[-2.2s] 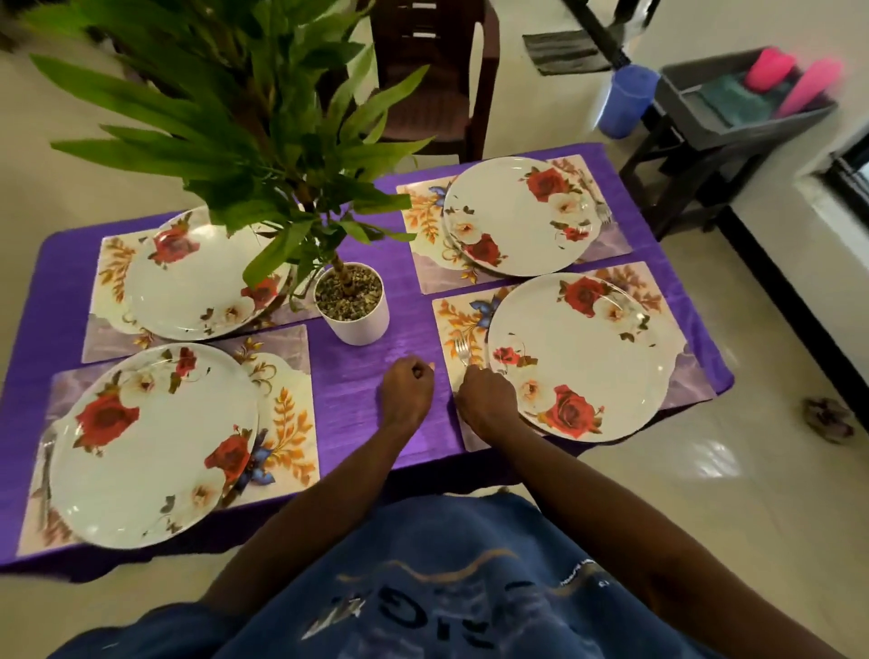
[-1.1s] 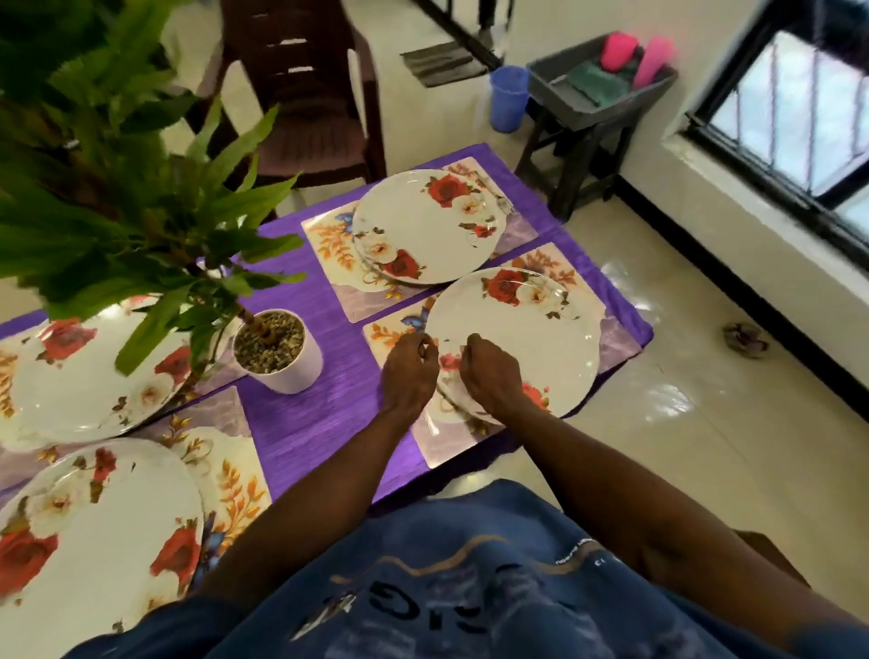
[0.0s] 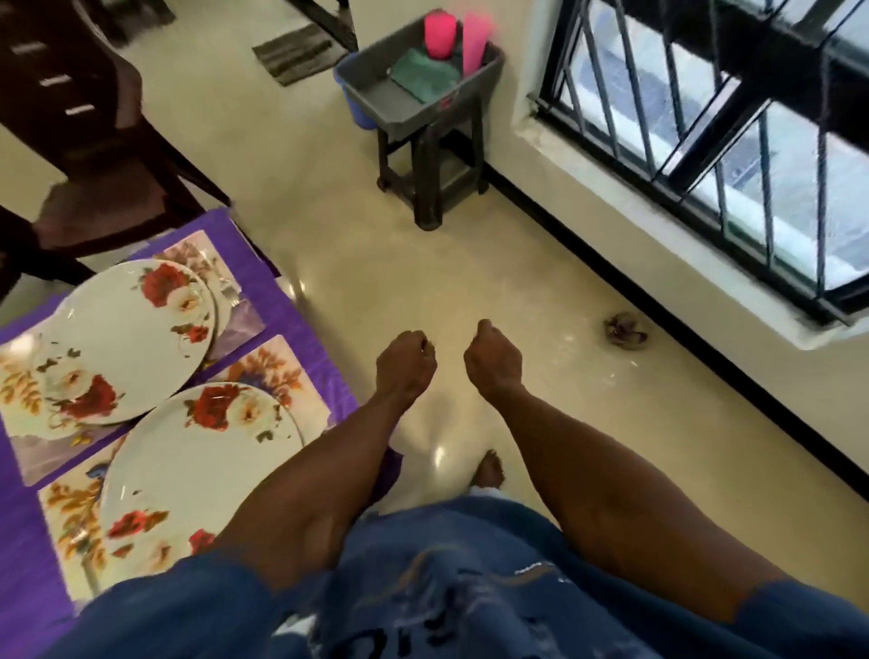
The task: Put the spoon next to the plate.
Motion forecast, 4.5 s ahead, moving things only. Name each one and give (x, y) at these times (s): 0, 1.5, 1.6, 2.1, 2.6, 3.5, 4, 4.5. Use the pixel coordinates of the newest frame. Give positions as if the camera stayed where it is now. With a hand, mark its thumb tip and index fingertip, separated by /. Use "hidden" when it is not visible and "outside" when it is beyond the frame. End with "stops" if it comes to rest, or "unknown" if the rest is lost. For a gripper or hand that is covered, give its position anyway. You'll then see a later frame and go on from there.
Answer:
metal spoon: hidden hidden hidden (417, 127) (417, 127) (420, 126) (410, 65) (401, 44)
left hand: (426, 343)/(423, 352) (423, 121)/(423, 127) (419, 93)/(421, 100) (393, 46)/(394, 53) (379, 73)/(375, 79) (414, 126)/(413, 131) (403, 69)/(407, 64) (389, 41)/(395, 46)
right hand: (483, 342)/(481, 336) (478, 89)/(475, 91) (473, 64)/(471, 67) (443, 35)/(444, 41) (416, 60)/(415, 68) (428, 118)/(428, 117) (417, 77)/(414, 76) (382, 60)/(387, 58)

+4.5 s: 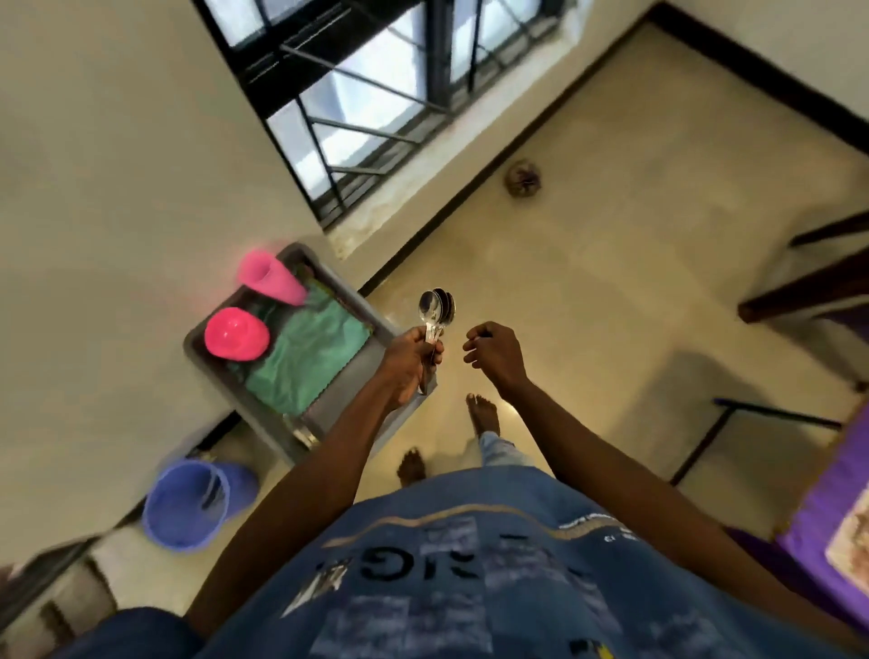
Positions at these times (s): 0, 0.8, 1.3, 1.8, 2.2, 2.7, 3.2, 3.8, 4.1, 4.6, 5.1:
metal spoon: (433, 330) (647, 490) (856, 642) outside outside outside outside outside outside outside outside
left hand: (430, 348)/(442, 338) (653, 506)/(654, 504) outside outside outside outside outside outside outside outside outside
right hand: (481, 351)/(467, 346) (683, 494)/(666, 494) outside outside outside outside outside outside outside outside outside

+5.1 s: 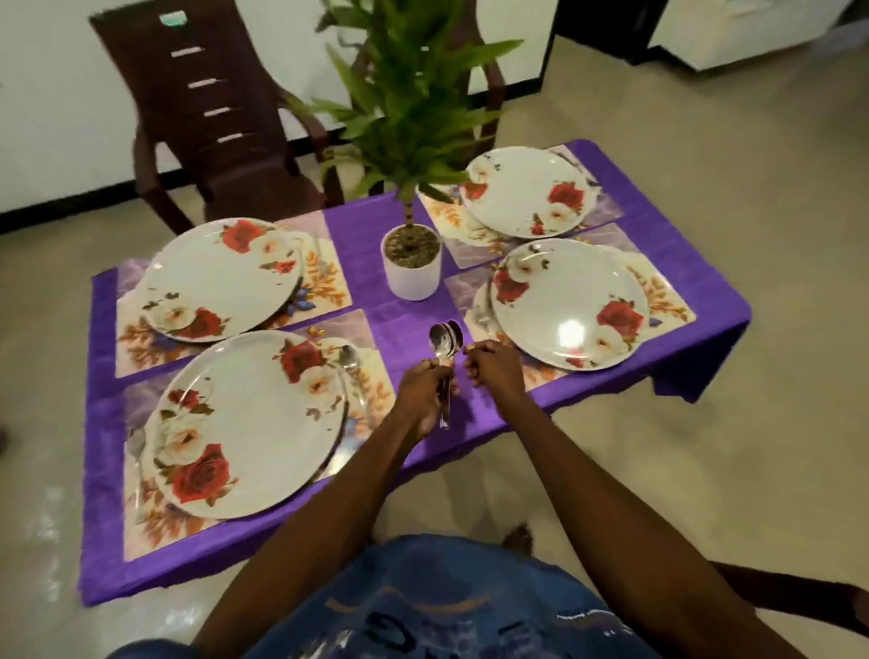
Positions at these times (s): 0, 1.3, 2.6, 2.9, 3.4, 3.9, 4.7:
metal spoon: hidden (654, 276) (638, 282) stops
metal spoon: hidden hidden hidden hidden outside (759, 100) (606, 20)
metal spoon: (444, 367) (623, 258) (690, 237) (779, 221) (818, 189) (715, 121) (583, 68)
left hand: (450, 372)/(453, 370) (630, 256)/(634, 261) (695, 238)/(698, 238) (783, 224)/(786, 222) (828, 190)/(826, 192) (716, 116)/(721, 115) (577, 63)/(581, 61)
right hand: (471, 355)/(463, 356) (656, 272)/(661, 267) (688, 235)/(694, 248) (783, 207)/(782, 216) (840, 183)/(834, 190) (731, 107)/(733, 115) (580, 48)/(583, 51)

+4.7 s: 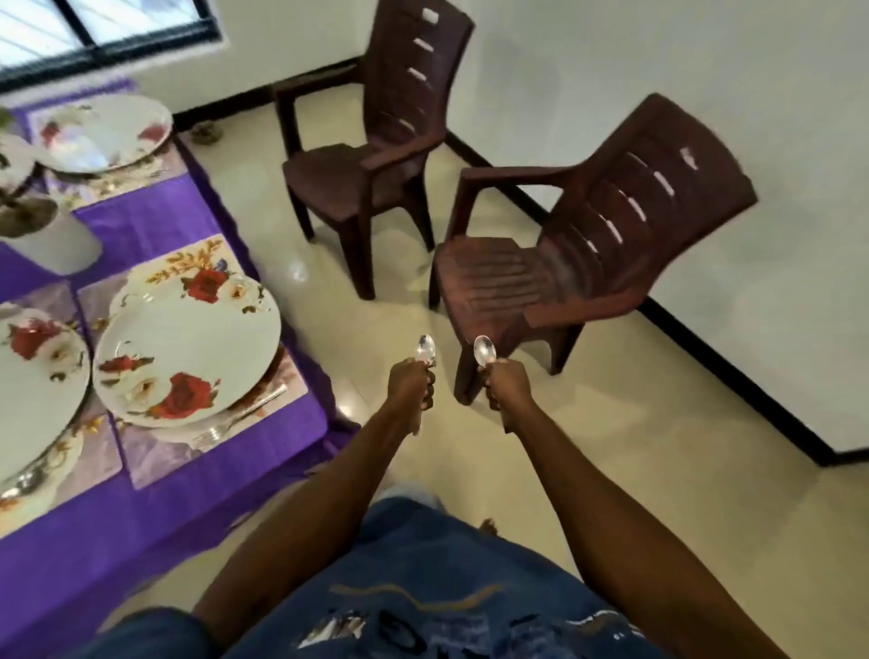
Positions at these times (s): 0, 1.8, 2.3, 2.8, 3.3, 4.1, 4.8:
metal spoon: (493, 375) (175, 254) (162, 274) (159, 276) stops
metal spoon: (422, 374) (175, 292) (174, 315) (166, 312) (148, 242) (131, 98) (89, 99)
left hand: (426, 360)/(435, 367) (143, 268)/(165, 265) (160, 293)/(162, 289) (147, 292)/(156, 286) (119, 221)/(126, 217) (109, 79)/(117, 77) (57, 99)/(70, 104)
right hand: (489, 367)/(481, 372) (168, 256)/(165, 251) (154, 269)/(161, 273) (153, 275)/(155, 278) (137, 220)/(147, 218) (122, 80)/(124, 86) (85, 90)/(86, 92)

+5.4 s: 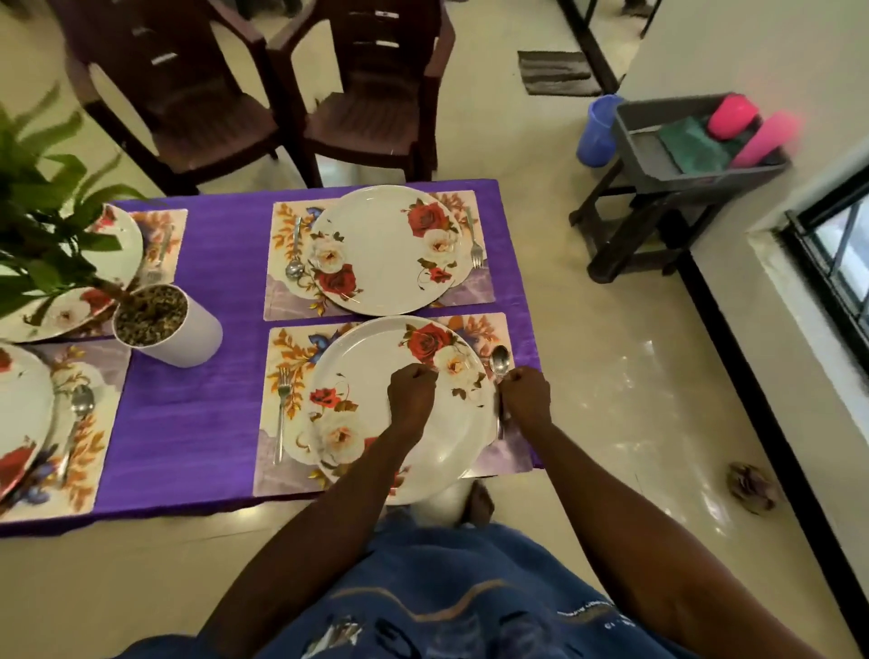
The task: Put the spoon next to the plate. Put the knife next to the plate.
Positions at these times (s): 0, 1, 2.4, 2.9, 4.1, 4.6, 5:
left hand: (433, 368)/(441, 374) (428, 399)/(435, 402) (632, 338)/(634, 341) (673, 317)/(669, 322) (644, 87)/(641, 94) (650, 73)/(647, 81) (633, 82)/(635, 91)
right hand: (509, 384)/(504, 390) (498, 398)/(501, 389) (676, 346)/(668, 351) (734, 333)/(724, 335) (697, 106)/(694, 102) (666, 119)/(667, 112) (647, 120)/(641, 128)

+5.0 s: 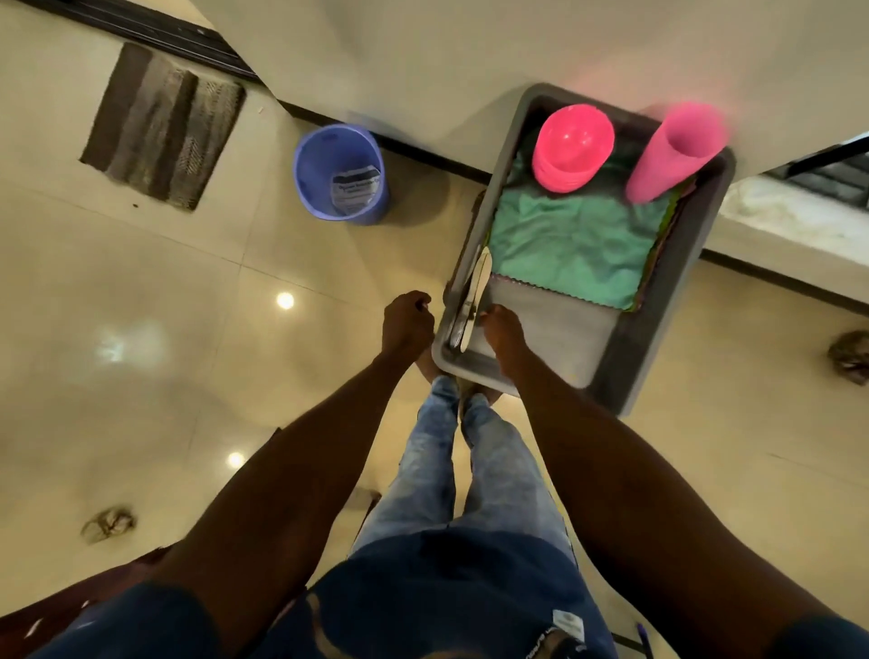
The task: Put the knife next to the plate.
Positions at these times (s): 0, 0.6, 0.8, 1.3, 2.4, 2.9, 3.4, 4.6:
bunch of table knives: (474, 298) (465, 294) (456, 290) (466, 294) (458, 311) (467, 294) (537, 329) outside
left hand: (417, 312)/(426, 300) (410, 308)/(421, 302) (419, 311)/(431, 303) (443, 315)/(450, 308) (434, 331)/(455, 315) (438, 330)/(451, 322) (470, 352)/(484, 345) outside
right hand: (492, 315)/(486, 312) (467, 289)/(463, 296) (460, 288)/(455, 296) (472, 294)/(461, 298) (456, 269)/(456, 286) (460, 287)/(462, 286) (535, 328)/(526, 324) outside

